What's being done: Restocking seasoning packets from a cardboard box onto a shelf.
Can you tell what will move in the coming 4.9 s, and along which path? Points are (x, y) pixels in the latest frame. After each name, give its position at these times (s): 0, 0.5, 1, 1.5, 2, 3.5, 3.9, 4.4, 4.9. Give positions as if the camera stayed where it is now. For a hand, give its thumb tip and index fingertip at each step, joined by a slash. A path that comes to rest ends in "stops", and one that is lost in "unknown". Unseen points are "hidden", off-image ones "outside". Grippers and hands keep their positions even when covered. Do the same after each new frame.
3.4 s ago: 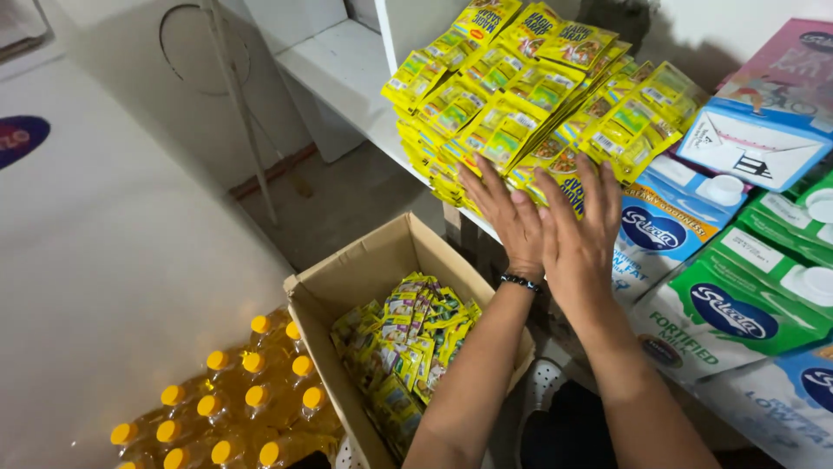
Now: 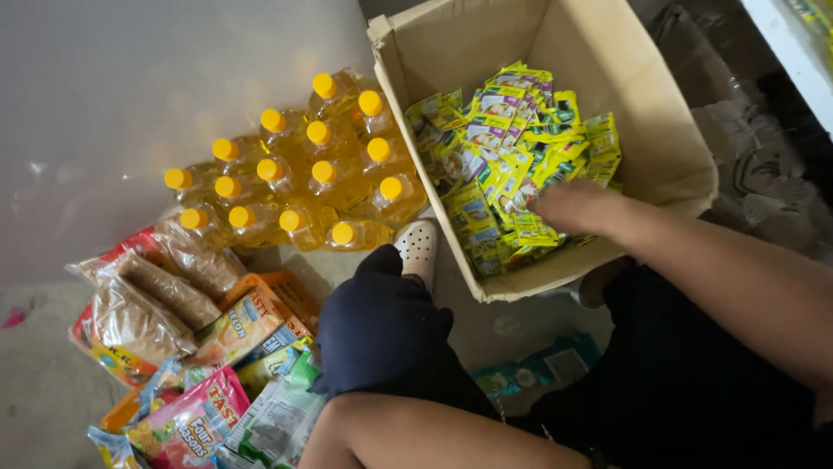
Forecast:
strip of yellow seasoning packets: hidden hidden hidden hidden hidden (551, 140) (538, 79) (654, 87) outside
right hand: (551, 219)/(538, 213) (533, 254)/(515, 252) (540, 204)/(534, 206) (477, 203)/(467, 183) (464, 210)/(459, 202) (565, 153)/(563, 142) (562, 109)/(522, 87) (698, 38)/outside outside

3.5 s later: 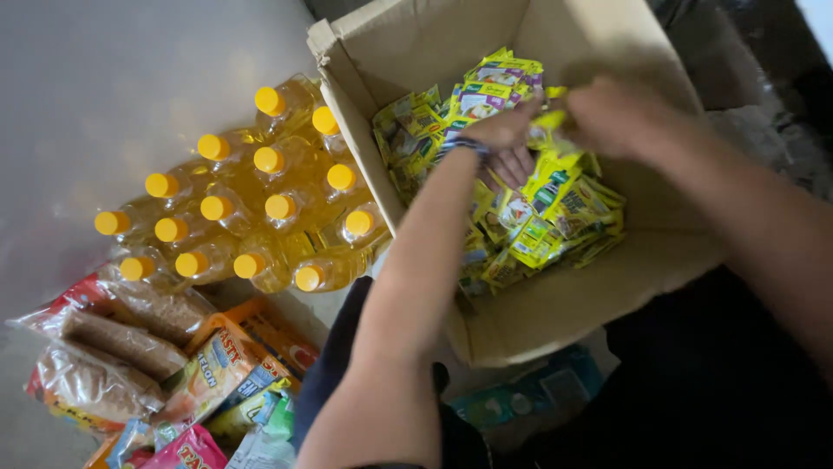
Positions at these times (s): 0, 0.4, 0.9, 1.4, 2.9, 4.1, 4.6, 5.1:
strip of yellow seasoning packets: (552, 128) (524, 80) (671, 103) outside hidden hidden hidden hidden
left hand: (538, 93)/(530, 166) (497, 42)/(526, 46) (636, 112)/(630, 48) (715, 52)/outside (512, 152)/(507, 144) unknown
right hand: (568, 141)/(566, 127) (553, 117)/(502, 95) (726, 30)/outside outside (533, 97)/(527, 80) unknown

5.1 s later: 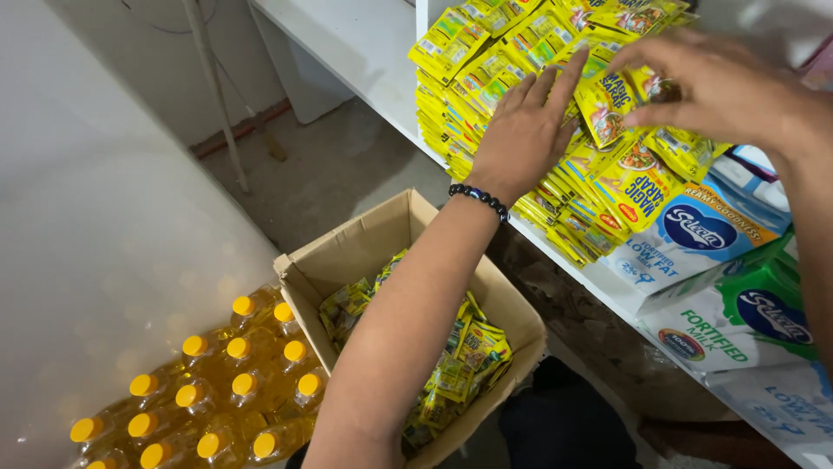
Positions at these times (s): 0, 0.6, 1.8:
yellow Magic Sarap packet: (614, 103) (607, 124) hidden
left hand: (577, 124)/(579, 47) (563, 127)/(583, 75) (471, 217)/(458, 187)
right hand: (630, 125)/(616, 63) (618, 130)/(611, 84) unknown

